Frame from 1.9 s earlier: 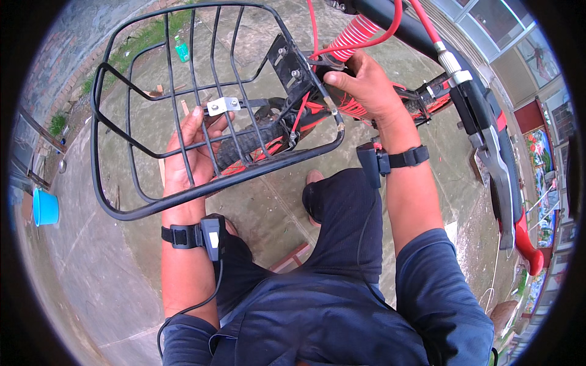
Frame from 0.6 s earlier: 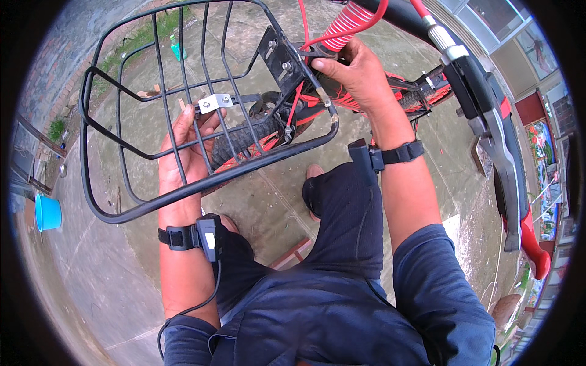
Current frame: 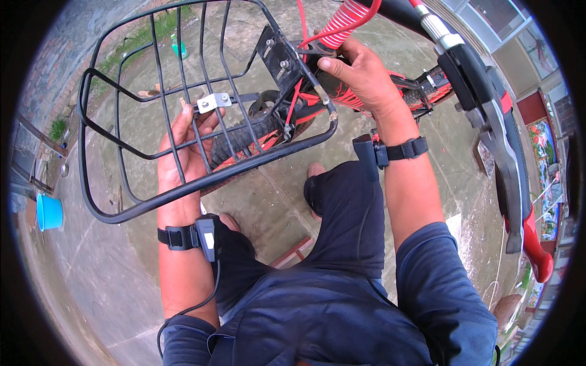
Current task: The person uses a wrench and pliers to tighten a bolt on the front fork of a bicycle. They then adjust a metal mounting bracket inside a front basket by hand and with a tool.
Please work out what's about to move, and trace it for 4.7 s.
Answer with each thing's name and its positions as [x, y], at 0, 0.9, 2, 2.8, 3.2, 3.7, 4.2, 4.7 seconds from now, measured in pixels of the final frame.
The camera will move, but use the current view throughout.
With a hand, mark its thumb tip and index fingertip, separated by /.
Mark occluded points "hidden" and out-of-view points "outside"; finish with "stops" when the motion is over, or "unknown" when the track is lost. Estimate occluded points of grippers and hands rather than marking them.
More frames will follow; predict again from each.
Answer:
red and black bicycle: [328, 87] [327, 85] [335, 58] [336, 81] stops
black wire basket: [203, 99] [204, 98] [216, 124] [206, 93] [206, 93] [207, 98] [207, 103] [206, 104]
left hand: [185, 107]/[199, 104] [186, 109]/[200, 106] [206, 127]/[216, 115] [188, 103]/[204, 102] [190, 105]/[204, 102] [190, 107]/[205, 102] stops
right hand: [319, 63]/[318, 45] [315, 61]/[319, 48] [511, 127]/[500, 80] [501, 187]/[517, 116] [368, 67]/[376, 41] [334, 49]/[336, 30] [338, 45]/[331, 25] [330, 47]/[331, 29]

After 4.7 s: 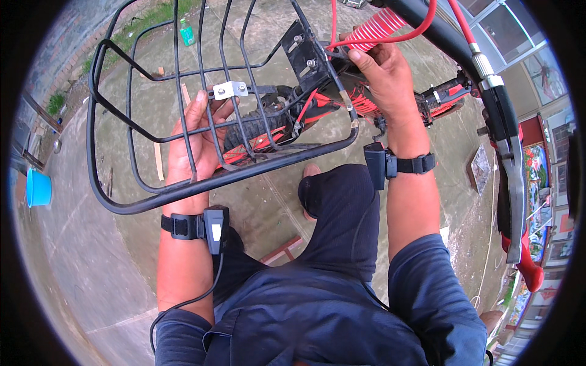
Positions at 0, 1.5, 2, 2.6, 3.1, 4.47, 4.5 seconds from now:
black wire basket: [218, 91] [217, 90] [218, 93] [218, 86] [212, 61] [211, 71] [210, 70]
left hand: [199, 94]/[214, 90] [198, 91]/[212, 86] [163, 159]/[169, 120] [168, 97]/[175, 89] [174, 69]/[180, 62] [171, 77]/[178, 70] [171, 77]/[178, 70]
right hand: [351, 52]/[352, 34] [351, 56]/[364, 30] [350, 57]/[357, 32] [355, 53]/[354, 37] [360, 61]/[356, 46] [348, 69]/[345, 54] [349, 68]/[345, 53]

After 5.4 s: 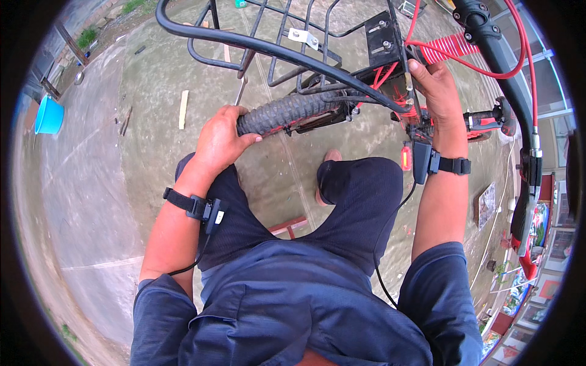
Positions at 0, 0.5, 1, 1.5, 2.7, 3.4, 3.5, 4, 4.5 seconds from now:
black wire basket: [288, 37] [294, 25] [296, 18] [301, 9] [295, 8] [290, 6] [287, 5] [288, 2] [284, 5]
small silver wrench: [241, 92] [241, 80] [237, 72] [232, 58] [223, 57] [208, 57] [200, 50] hidden hidden
left hand: [255, 140]/[244, 113] [252, 128]/[244, 101] [249, 119]/[243, 93] [244, 100]/[238, 77] [236, 97]/[230, 76] [224, 77]/[217, 69] [204, 59]/[208, 59] outside outside
right hand: [413, 59]/[406, 50] [410, 62]/[408, 54] [410, 64]/[407, 48] [409, 62]/[411, 44] [407, 58]/[405, 40] [403, 57]/[402, 43] [399, 58]/[403, 40] [387, 56]/[401, 42] [387, 55]/[398, 42]

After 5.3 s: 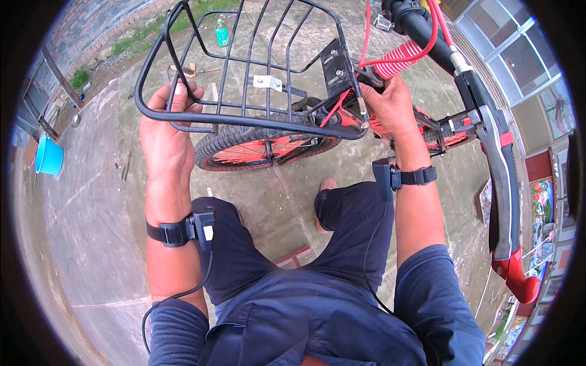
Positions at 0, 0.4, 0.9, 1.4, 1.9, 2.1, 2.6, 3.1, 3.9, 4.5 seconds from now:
black wire basket: [252, 71] [253, 73] [253, 76] [253, 75] [257, 77] [256, 78] [256, 82] [256, 96] [293, 83] [315, 70]
small silver wrench: [166, 80] [164, 81] [164, 82] hidden hidden hidden [206, 105] [214, 108] [171, 179] [197, 236]
left hand: [179, 86]/[184, 82] [178, 93]/[183, 89] [177, 96]/[181, 89] [186, 107]/[189, 102] [197, 125]/[201, 122] [201, 130]/[204, 126] [229, 142]/[216, 121] [234, 150]/[222, 129] [171, 191]/[169, 182] [196, 242]/[195, 236]
right hand: [354, 87]/[367, 66] [353, 85]/[363, 68] [353, 86]/[367, 66] [358, 84]/[365, 74] [359, 84]/[367, 75] [359, 85]/[365, 73] [357, 93]/[368, 67] [363, 97]/[372, 69] [374, 87]/[383, 68] [398, 119]/[407, 104]

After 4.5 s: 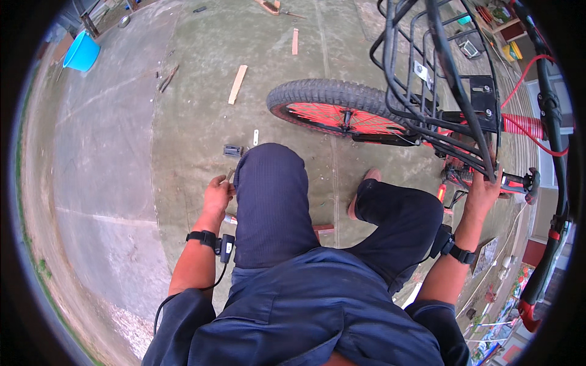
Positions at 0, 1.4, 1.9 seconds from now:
red and black bicycle: [458, 142] [471, 144] [472, 145]
black wire basket: [430, 73] [408, 67] [410, 67]
left hand: [226, 183]/[226, 176] [229, 177]/[229, 173] [222, 165]/[223, 160]
right hand: [480, 160]/[490, 151] [507, 140]/[506, 131] [486, 140]/[495, 126]

